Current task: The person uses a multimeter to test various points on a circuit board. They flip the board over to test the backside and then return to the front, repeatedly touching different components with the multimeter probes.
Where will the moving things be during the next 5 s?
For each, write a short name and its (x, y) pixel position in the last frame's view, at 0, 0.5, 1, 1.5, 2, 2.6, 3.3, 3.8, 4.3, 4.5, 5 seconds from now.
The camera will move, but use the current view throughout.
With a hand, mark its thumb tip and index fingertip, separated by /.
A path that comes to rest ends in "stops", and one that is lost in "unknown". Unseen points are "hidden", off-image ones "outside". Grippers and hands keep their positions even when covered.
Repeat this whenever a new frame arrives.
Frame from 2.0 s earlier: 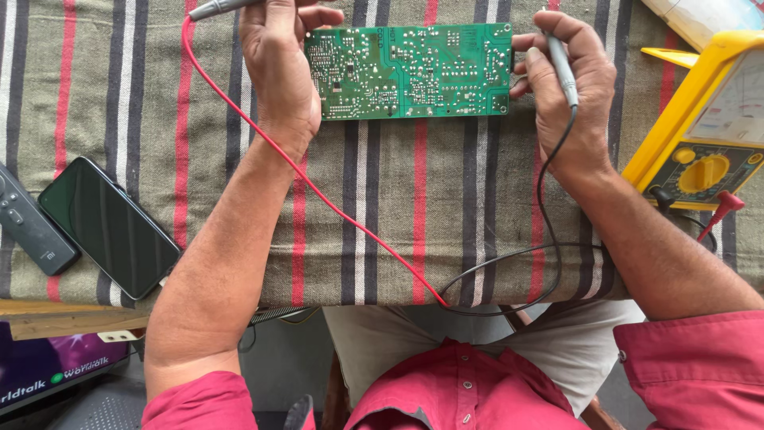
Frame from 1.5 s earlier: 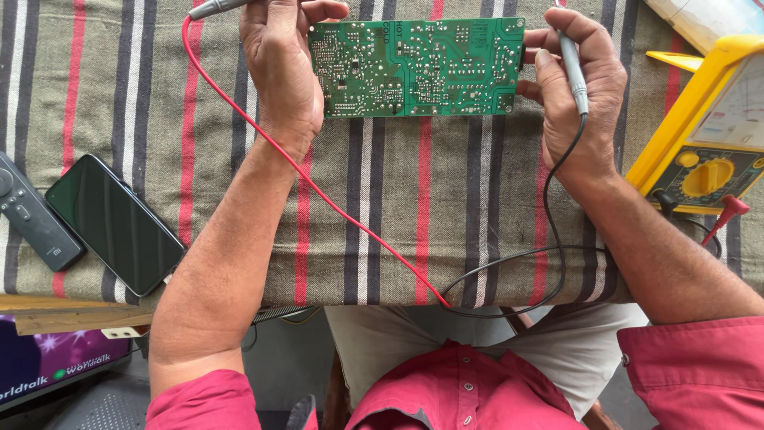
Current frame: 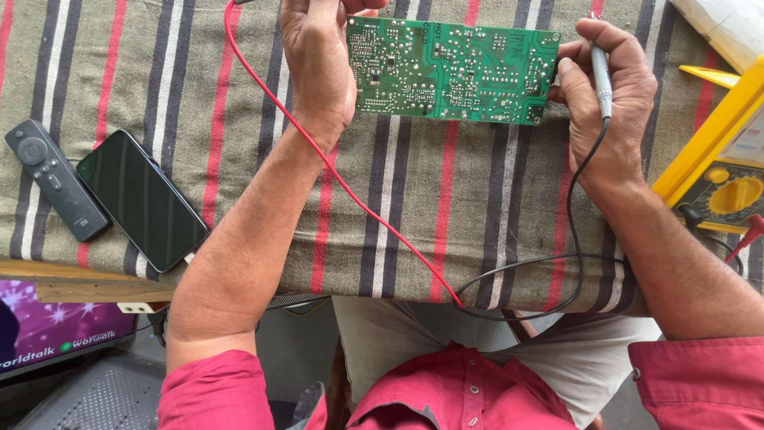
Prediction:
green and white circuit board: (450, 70) (454, 70) (455, 70) (455, 70) (458, 69) (461, 68) (462, 70) (468, 66) (472, 65) (475, 66) (474, 72)
multimeter probe with red lead: (243, 1) outside outside outside outside (247, 2) hidden hidden hidden hidden (402, 4)
multimeter probe with black lead: (600, 75) (605, 74) (608, 75) (608, 75) (609, 73) (612, 72) (612, 71) (617, 67) (621, 66) (621, 63) (613, 60)
left hand: outside outside outside outside outside outside outside outside outside outside outside/(414, 9)
right hand: (565, 66)/(578, 36) (570, 63)/(582, 34) (574, 64)/(585, 33) (575, 65)/(585, 32) (577, 62)/(587, 28) (579, 61)/(591, 28) (583, 58)/(594, 22) (585, 55)/(597, 25) (586, 54)/(604, 21) (586, 56)/(606, 18) (580, 55)/(601, 13)

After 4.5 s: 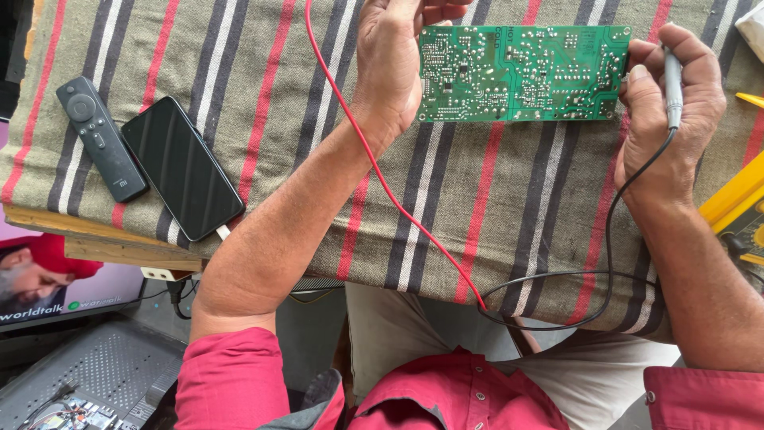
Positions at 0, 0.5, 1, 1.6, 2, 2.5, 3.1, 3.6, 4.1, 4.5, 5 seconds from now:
green and white circuit board: (522, 74) (520, 80) (518, 80) (518, 80) (518, 80) (523, 71) (534, 53) (534, 50) (523, 122) (516, 128) (512, 124)
multimeter probe with red lead: hidden (459, 4) (442, 8) (441, 11) (421, 9) (428, 1) hidden hidden (433, 22) (451, 29) (452, 33)
multimeter probe with black lead: (672, 86) (665, 82) (680, 90) (616, 119) (678, 89) (667, 81) (695, 74) (707, 78) (680, 85) (676, 94) (671, 97)
left hand: outside outside/(470, 10) outside/(446, 17) (453, 11)/(457, 19) (418, 0)/(424, 20) outside/(433, 11) outside outside (445, 24)/(450, 44) (451, 18)/(461, 33) (471, 39)/(466, 50)
right hand: (636, 75)/(662, 38) (631, 73)/(658, 33) (682, 82)/(653, 50) (596, 100)/(588, 88) (662, 64)/(670, 31) (633, 74)/(659, 33) (658, 67)/(690, 25) (683, 53)/(695, 29) (649, 59)/(651, 49) (643, 69)/(650, 54) (639, 83)/(643, 63)

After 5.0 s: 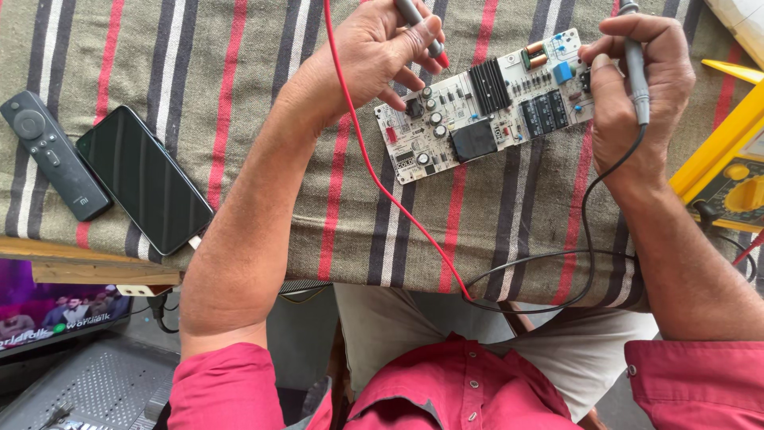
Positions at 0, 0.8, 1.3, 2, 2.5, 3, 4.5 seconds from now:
multimeter probe with red lead: (414, 18) (417, 19) (415, 22) (419, 23) (424, 26) (425, 27) (421, 33)
multimeter probe with black lead: (636, 69) (614, 67) (621, 81) (541, 136) (542, 141) (535, 144) (530, 146)
left hand: (433, 23)/(431, 34) (428, 19)/(436, 34) (432, 27)/(430, 38) (439, 32)/(436, 44) (442, 37)/(441, 47) (442, 41)/(444, 47) (436, 45)/(440, 54)
right hand: (604, 57)/(607, 37) (583, 55)/(590, 35) (622, 69)/(592, 37) (508, 125)/(515, 113) (508, 128)/(516, 121) (503, 132)/(507, 121) (499, 132)/(504, 121)

